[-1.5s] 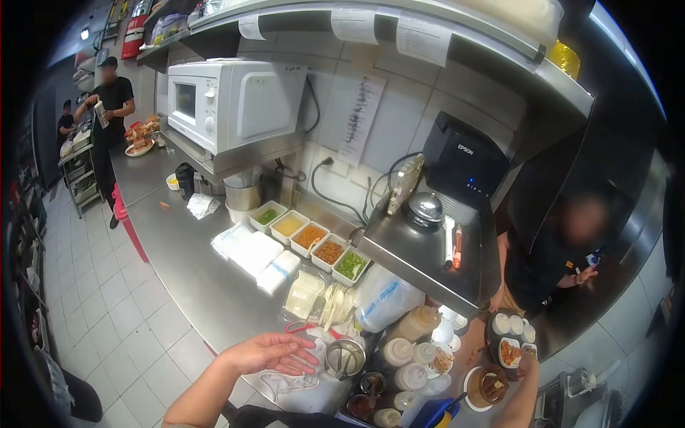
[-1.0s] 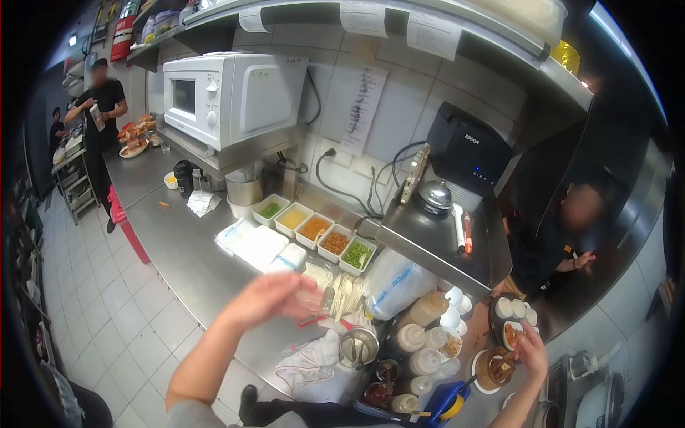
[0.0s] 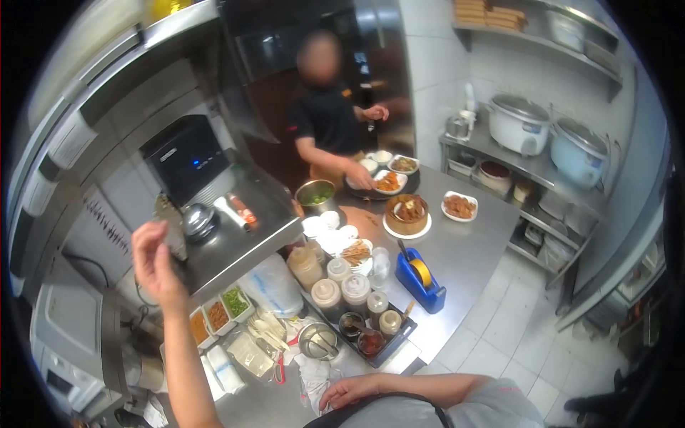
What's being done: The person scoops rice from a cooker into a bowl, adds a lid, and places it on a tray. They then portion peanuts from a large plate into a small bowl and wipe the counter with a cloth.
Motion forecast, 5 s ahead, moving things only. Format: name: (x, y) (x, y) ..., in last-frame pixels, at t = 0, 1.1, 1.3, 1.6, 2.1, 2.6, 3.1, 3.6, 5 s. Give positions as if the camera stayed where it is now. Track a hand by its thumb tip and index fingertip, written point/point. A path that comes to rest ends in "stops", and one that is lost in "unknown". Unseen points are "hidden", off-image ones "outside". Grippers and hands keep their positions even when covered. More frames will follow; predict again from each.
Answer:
white wiping cloth: (319, 377) (319, 377) (319, 377) (319, 377) (319, 377) (319, 377) (319, 377) (319, 377) (347, 397)
left hand: (154, 247)/(154, 236) (177, 273)/(177, 277) (176, 270)/(175, 278) (175, 271)/(172, 281) (168, 278)/(163, 285) (161, 283)/(158, 289) (167, 277)/(164, 285) (169, 267)/(176, 273) (262, 406)/(257, 398)
right hand: (332, 403)/(320, 405) (390, 341)/(372, 345) (420, 221)/(411, 213) (403, 224)/(393, 216) (414, 231)/(408, 222) (431, 214)/(433, 196) (428, 223)/(431, 202) (403, 217)/(395, 198) (340, 375)/(342, 356)

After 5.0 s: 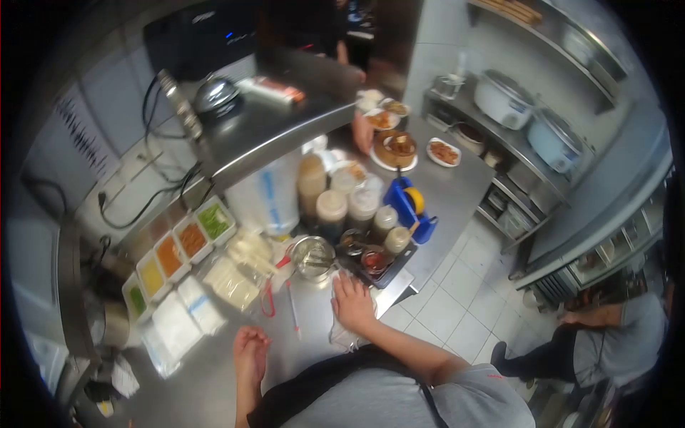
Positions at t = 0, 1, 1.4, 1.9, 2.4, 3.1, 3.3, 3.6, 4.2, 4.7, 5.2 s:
white wiping cloth: (344, 326) (450, 219) stops
squeeze bottle of pale yellow liquid: (342, 186) (342, 186) (342, 186) (342, 186) (342, 186) (371, 145) (425, 133) (496, 173) (470, 187) (459, 186) (450, 182)
small white sauce dish: (371, 147) (371, 147) (354, 168) (407, 169) (418, 169) stops
small condiment spoon: hidden hidden hidden hidden hidden hidden hidden (192, 214) (351, 247) (449, 133) (414, 160)
left hand: (260, 343)/(254, 334) (295, 269)/(293, 264) (296, 285)/(298, 285) (299, 250)/(301, 249) (300, 249)/(303, 239) (216, 225)/(213, 228) (217, 224)/(215, 227) (210, 225)/(209, 227) (349, 244)/(344, 243) (451, 135)/(445, 135) (420, 162)/(417, 161)
right hand: (340, 300)/(342, 279) (415, 168)/(410, 163) (356, 166)/(350, 163) (411, 169)/(410, 164) (367, 176)/(352, 162) (380, 138)/(399, 103) (439, 119)/(459, 94) (520, 166)/(525, 161) (467, 184)/(480, 169) (453, 189)/(461, 175) (452, 181)/(449, 174)

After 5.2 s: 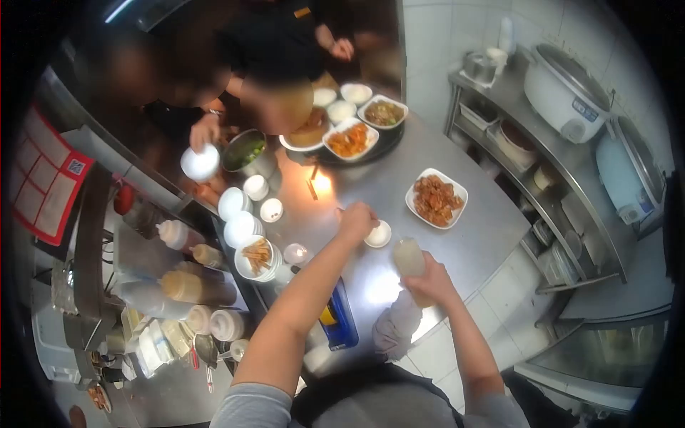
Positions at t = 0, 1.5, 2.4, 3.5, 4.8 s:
squeeze bottle of pale yellow liquid: (413, 272) (410, 239) (415, 237) (284, 253) (220, 298)
left hand: (378, 226)/(375, 222) (91, 296)/(93, 284) (75, 279)/(82, 275) (76, 280)/(84, 280) (79, 279)/(84, 287)
right hand: (406, 279)/(417, 255) (414, 243)/(409, 233) (414, 238)/(413, 232) (278, 281)/(279, 235) (299, 187)/(303, 177)

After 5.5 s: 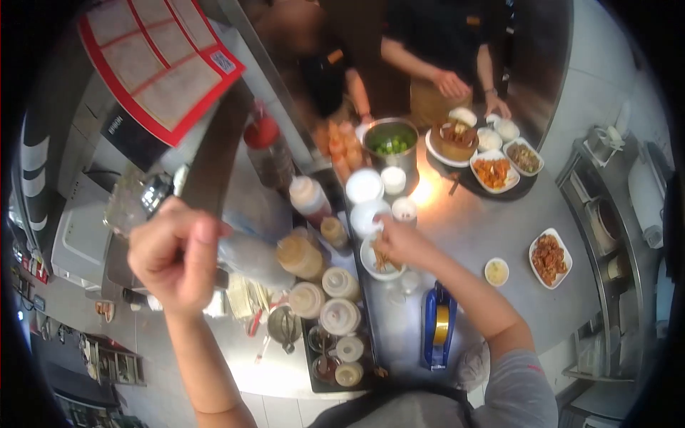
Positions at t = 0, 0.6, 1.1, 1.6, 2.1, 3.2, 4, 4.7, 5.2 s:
white wiping cloth: (472, 366) (479, 363) (479, 272) (435, 227) (435, 209) stops
stack of small white sauce dishes: (393, 180) (393, 180) (393, 180) (393, 180) (393, 180) (391, 186) (398, 189) (393, 181) (410, 192)
left hand: (209, 216)/(215, 229) (219, 223)/(218, 231) (214, 225)/(214, 231) (153, 259)/(168, 258) (171, 262)/(185, 262) (215, 225)/(214, 238) (223, 224)/(219, 232) (212, 226)/(214, 245) (192, 258)/(194, 275)
right hand: (382, 246)/(380, 222) (489, 353)/(498, 342) (485, 276)/(486, 263) (444, 211)/(449, 203) (404, 207)/(404, 187) (388, 196)/(390, 173) (406, 203)/(419, 181) (394, 195)/(390, 174) (412, 208)/(403, 180)

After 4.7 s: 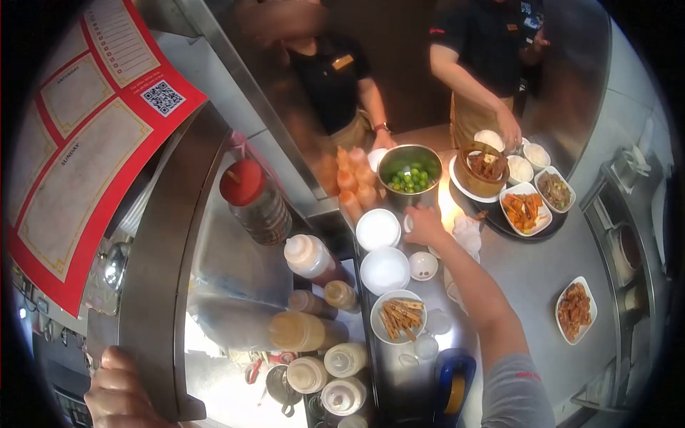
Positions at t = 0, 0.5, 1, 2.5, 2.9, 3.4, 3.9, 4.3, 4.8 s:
stack of white bowls: (378, 230) (378, 230) (378, 230) (378, 230) (380, 221) (382, 261) (380, 244) stops
stack of small white sauce dishes: (412, 225) (432, 240) (415, 242) stops
left hand: outside outside (107, 408)/(105, 381) outside outside/(160, 425) (151, 423)/(158, 422) (134, 420)/(149, 413) (125, 404)/(143, 402) (111, 401)/(129, 397)
right hand: (412, 241)/(408, 215) (433, 256)/(423, 222) (432, 269)/(438, 239) (398, 251)/(397, 240) (399, 244)/(398, 231) (408, 288)/(400, 266) (409, 346)/(386, 329) (398, 325)/(378, 307) (425, 252)/(427, 223)

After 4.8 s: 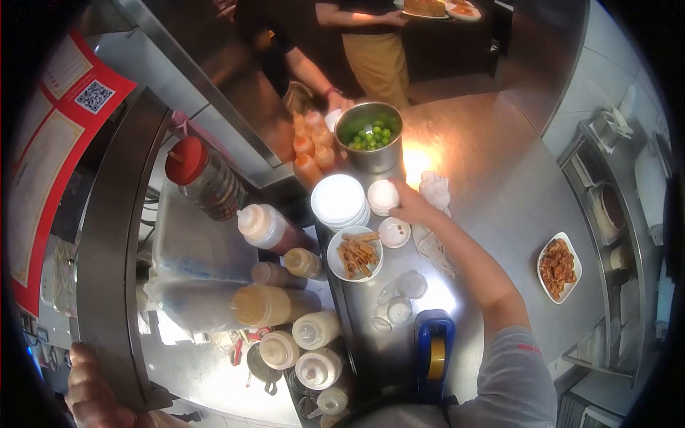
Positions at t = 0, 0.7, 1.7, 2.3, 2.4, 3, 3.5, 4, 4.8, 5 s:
white wiping cloth: (433, 214) (433, 214) (473, 283) (457, 271) (444, 255) (425, 193) (474, 172) (498, 205) (495, 217) (498, 219)
left hand: (96, 415)/(111, 408) (95, 407)/(109, 397) outside (87, 398)/(110, 396) (85, 384)/(106, 383) (87, 407)/(110, 408) (89, 401)/(109, 403) (82, 399)/(102, 396) (79, 399)/(102, 393) (81, 391)/(101, 386)
right hand: (391, 210)/(391, 179) (421, 298)/(402, 270) (481, 343)/(482, 325) (455, 301)/(456, 281) (444, 281)/(441, 262) (421, 184)/(424, 170) (473, 149)/(472, 136) (504, 207)/(508, 185) (523, 211)/(498, 206) (526, 213)/(500, 207)

